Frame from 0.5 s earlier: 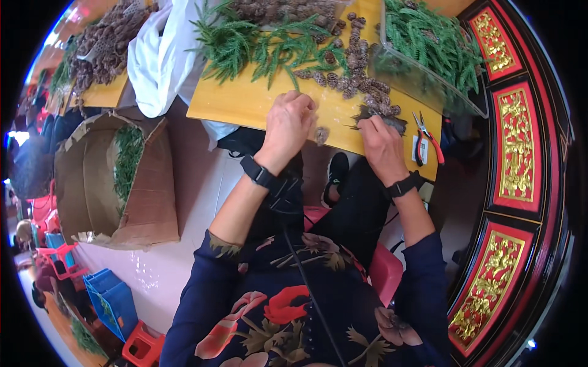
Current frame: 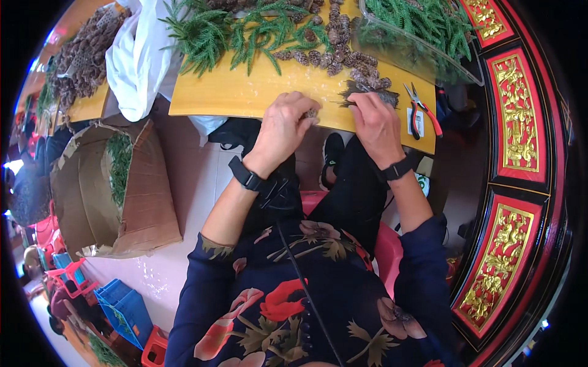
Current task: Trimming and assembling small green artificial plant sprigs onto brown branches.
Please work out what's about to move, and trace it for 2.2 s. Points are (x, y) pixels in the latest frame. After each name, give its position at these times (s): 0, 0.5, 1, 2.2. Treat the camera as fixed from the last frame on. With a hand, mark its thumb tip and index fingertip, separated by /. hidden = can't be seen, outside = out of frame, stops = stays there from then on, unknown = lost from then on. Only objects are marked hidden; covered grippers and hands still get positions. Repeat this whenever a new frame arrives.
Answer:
small brown pine cone: (311, 115) (302, 175) (307, 183) hidden
left hand: (314, 122)/(315, 108) (307, 179)/(306, 166) (314, 186)/(314, 176) (128, 307)/(118, 299)
right hand: (355, 107)/(356, 102) (353, 164)/(363, 174) (355, 189)/(368, 200) (345, 242)/(352, 244)

